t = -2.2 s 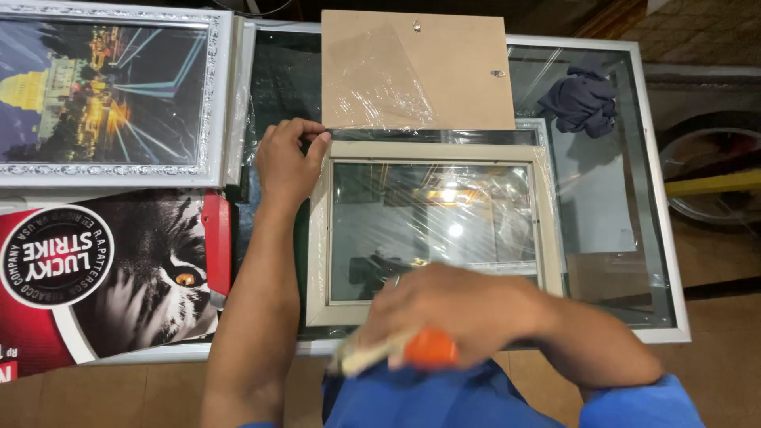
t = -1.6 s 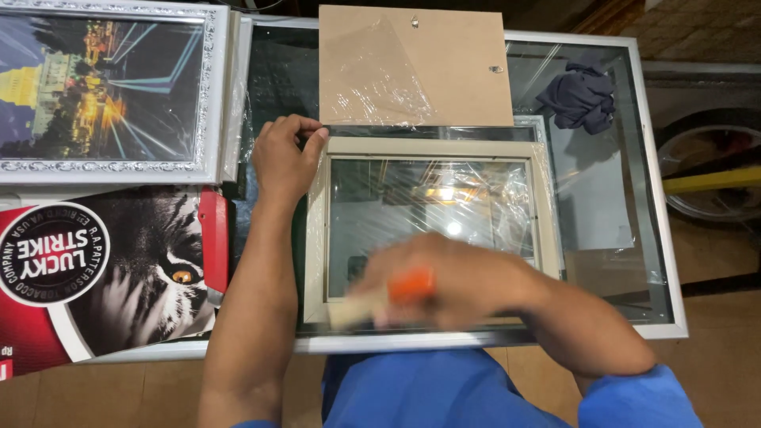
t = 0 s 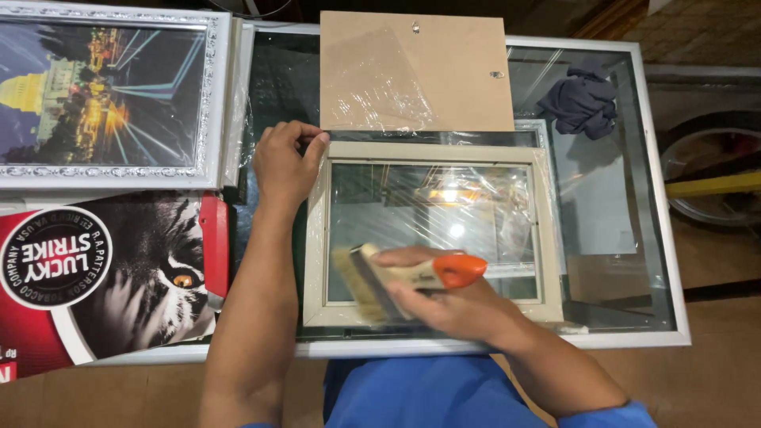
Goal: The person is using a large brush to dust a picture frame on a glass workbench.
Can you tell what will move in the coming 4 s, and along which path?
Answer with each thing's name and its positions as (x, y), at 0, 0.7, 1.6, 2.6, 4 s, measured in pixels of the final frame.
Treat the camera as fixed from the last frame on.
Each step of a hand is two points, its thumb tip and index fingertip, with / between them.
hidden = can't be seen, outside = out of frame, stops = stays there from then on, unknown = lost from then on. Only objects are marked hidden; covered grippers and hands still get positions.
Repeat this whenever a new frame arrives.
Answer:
wide paintbrush with orange-tipped handle: (402, 278) (428, 270) (437, 180) (599, 150) (463, 240)
left hand: (324, 142)/(317, 141) (320, 140)/(315, 139) (320, 141)/(315, 143) (317, 137)/(313, 139) (447, 265)/(450, 207)
right hand: (401, 287)/(384, 260) (436, 282)/(416, 252) (424, 185)/(426, 162) (601, 150)/(609, 128) (460, 264)/(453, 234)

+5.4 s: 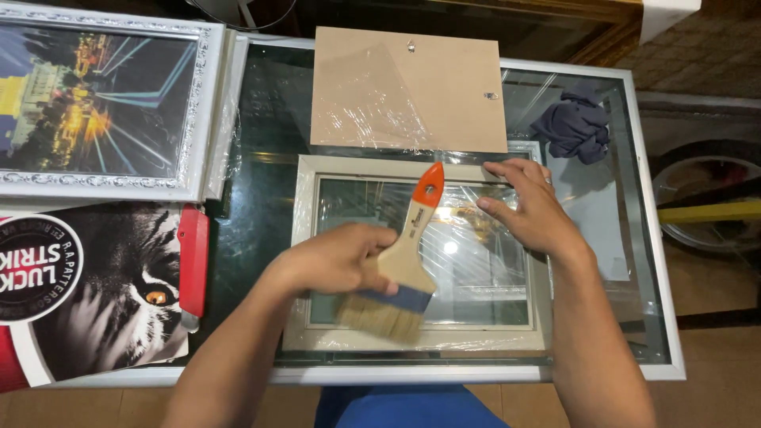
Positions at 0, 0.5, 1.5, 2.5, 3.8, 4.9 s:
wide paintbrush with orange-tipped handle: (403, 262) (367, 235) (289, 140) (404, 226) (405, 231) (331, 169)
left hand: (385, 284)/(400, 254) (359, 261)/(365, 231) (341, 156)/(321, 156) (403, 247)/(393, 234) (404, 251)/(397, 231) (356, 196)/(341, 179)

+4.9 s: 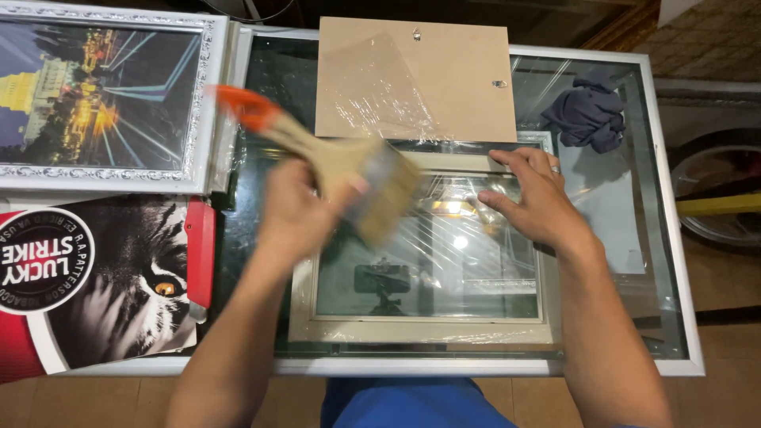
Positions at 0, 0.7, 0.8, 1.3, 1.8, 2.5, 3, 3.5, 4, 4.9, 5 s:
wide paintbrush with orange-tipped handle: (333, 163) (373, 187) (431, 236) (294, 136) (262, 125) (282, 132) (336, 158) (414, 228) (384, 198) (407, 222) (361, 182)
left hand: (358, 190)/(344, 173) (393, 214)/(384, 199) (430, 263)/(425, 241) (336, 164)/(312, 152) (306, 151)/(283, 142) (320, 153)/(292, 145) (355, 184)/(337, 177) (409, 254)/(401, 231) (390, 218)/(380, 194) (403, 246)/(400, 221) (368, 212)/(361, 189)

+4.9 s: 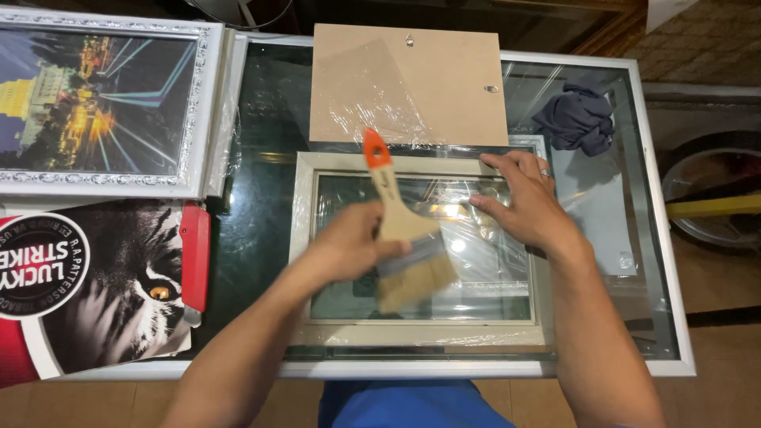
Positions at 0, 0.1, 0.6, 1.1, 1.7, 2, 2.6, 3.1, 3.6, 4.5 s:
wide paintbrush with orange-tipped handle: (401, 224) (355, 185) (407, 239) (368, 194) (350, 178) (325, 160) (388, 208) (422, 242) (337, 164) (421, 235)
left hand: (397, 248)/(394, 223) (362, 214)/(355, 191) (399, 264)/(401, 234) (375, 222)/(367, 196) (362, 205)/(351, 177) (340, 185)/(326, 166) (388, 229)/(379, 212) (408, 272)/(414, 243) (354, 195)/(334, 171) (417, 257)/(413, 234)
right hand: (472, 201)/(483, 160) (472, 201)/(483, 160) (473, 200)/(483, 158) (473, 199)/(483, 159) (472, 200)/(483, 160) (473, 200)/(485, 160) (474, 199)/(484, 158) (474, 199)/(485, 160) (474, 200)/(484, 159) (491, 172)/(486, 159)

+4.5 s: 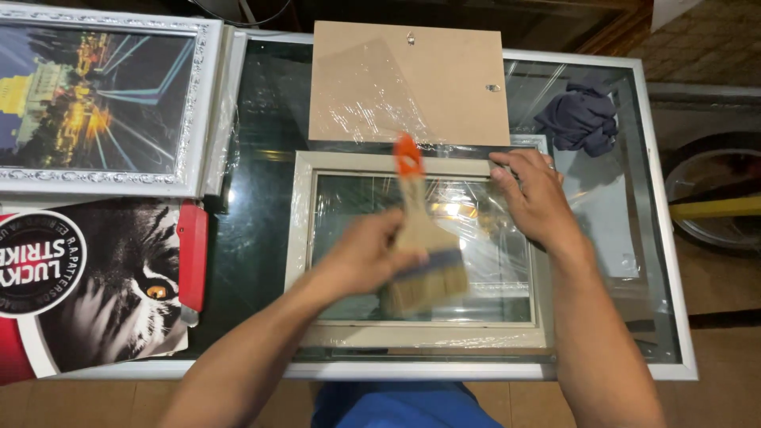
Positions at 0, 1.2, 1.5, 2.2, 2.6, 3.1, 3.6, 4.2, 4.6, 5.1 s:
wide paintbrush with orange-tipped handle: (420, 233) (495, 230) (482, 96) (522, 176) (370, 174) (336, 243) (393, 271) (408, 271) (376, 108) (384, 92)
left hand: (415, 256)/(412, 232) (493, 246)/(495, 217) (484, 118)/(483, 95) (531, 186)/(522, 158) (378, 180)/(379, 154) (336, 260)/(351, 231) (389, 283)/(395, 265) (400, 285)/(406, 265) (387, 138)/(387, 109) (400, 124)/(388, 109)
right hand: (492, 169)/(488, 156) (562, 135)/(536, 150) (559, 134)/(534, 154) (559, 133)/(534, 157) (556, 132)/(531, 149) stops

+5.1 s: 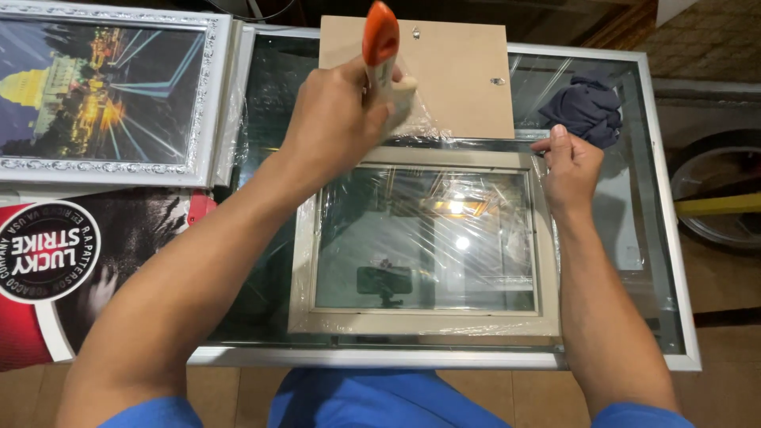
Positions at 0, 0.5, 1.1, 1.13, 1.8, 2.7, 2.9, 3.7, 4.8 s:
wide paintbrush with orange-tipped handle: (386, 89) (414, 116) (433, 99) (431, 93) (464, 133) (475, 167) (479, 124) (557, 265) (420, 250)
left hand: (402, 120)/(390, 105) (421, 150)/(411, 133) (441, 142)/(431, 130) (441, 132)/(430, 118) (462, 159)/(471, 134) (477, 188)/(474, 171) (487, 160)/(479, 136) (548, 281)/(545, 259) (422, 260)/(406, 248)

